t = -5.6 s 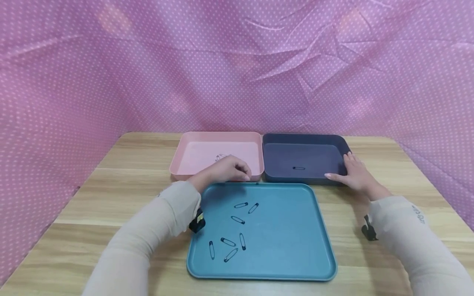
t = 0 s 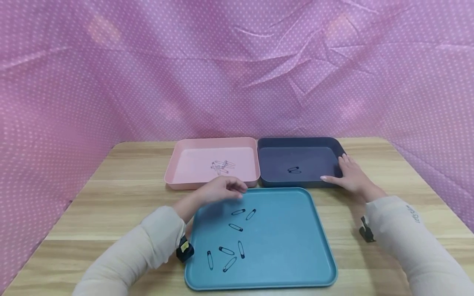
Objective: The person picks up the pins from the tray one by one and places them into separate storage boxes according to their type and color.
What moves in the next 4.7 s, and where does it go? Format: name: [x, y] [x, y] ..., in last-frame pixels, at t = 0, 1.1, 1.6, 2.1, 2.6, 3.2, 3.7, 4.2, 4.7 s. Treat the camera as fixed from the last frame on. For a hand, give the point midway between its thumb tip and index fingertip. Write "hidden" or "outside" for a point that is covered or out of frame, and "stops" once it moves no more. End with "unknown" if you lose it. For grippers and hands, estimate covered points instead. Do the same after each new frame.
black safety pin: [238, 212] [238, 212] [239, 212] [239, 212] [246, 198] [265, 176] [279, 167] [288, 165] [292, 166]
left hand: [242, 192] [235, 209] [234, 212] [232, 210] [238, 196] [257, 175] [270, 165] [280, 163] [283, 164]

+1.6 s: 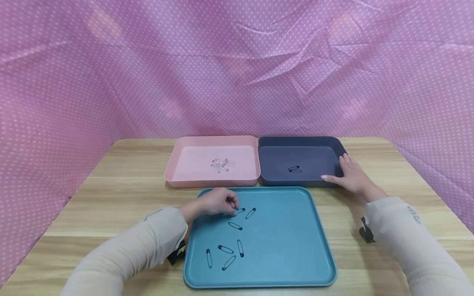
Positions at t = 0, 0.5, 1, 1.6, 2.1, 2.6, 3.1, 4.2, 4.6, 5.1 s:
black safety pin: [239, 210] [239, 211] [246, 197] [266, 176] [280, 166] [289, 165] stops
left hand: [234, 211] [232, 208] [238, 195] [257, 174] [271, 164] [280, 163] [284, 163] [283, 161] [284, 158] [286, 156]

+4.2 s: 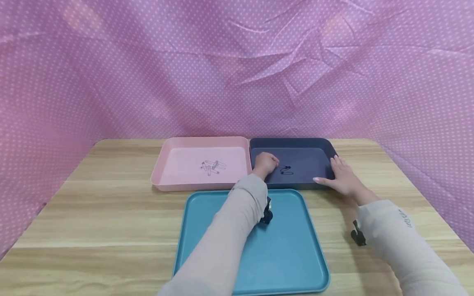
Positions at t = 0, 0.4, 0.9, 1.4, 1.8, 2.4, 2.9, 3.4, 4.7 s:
left hand: [275, 162] [276, 160] [278, 158] [277, 162] [272, 170] [253, 183] [238, 194] [230, 209] [223, 228]

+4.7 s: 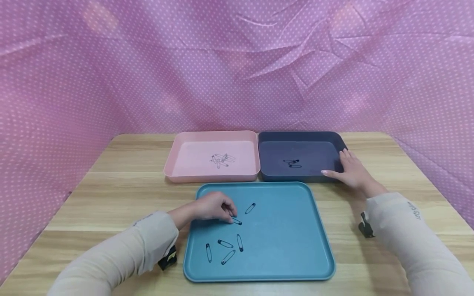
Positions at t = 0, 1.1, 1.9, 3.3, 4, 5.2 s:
black safety pin: [236, 220] [238, 213] [268, 176] [287, 160] stops
left hand: [231, 218] [233, 211] [260, 177] [281, 156] [275, 158] [278, 154]

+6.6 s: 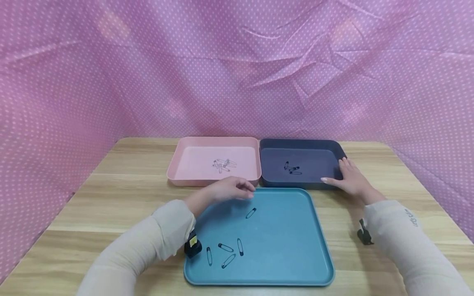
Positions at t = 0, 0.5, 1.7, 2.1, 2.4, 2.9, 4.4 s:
black safety pin: [226, 247] [226, 247] [226, 247] [227, 247] [227, 248] [226, 248] [275, 168]
left hand: [251, 193] [240, 211] [226, 242] [224, 244] [223, 246] [221, 245] [268, 166]

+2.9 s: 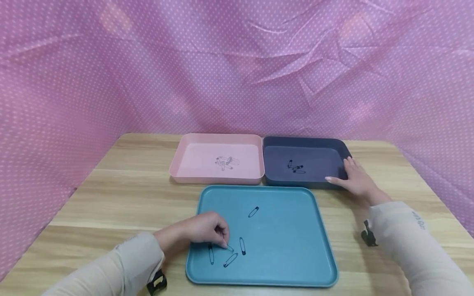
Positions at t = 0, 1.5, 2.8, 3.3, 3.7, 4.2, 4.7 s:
black safety pin: [228, 247] [279, 167] hidden [292, 169] stops
left hand: [223, 244] [272, 165] unknown

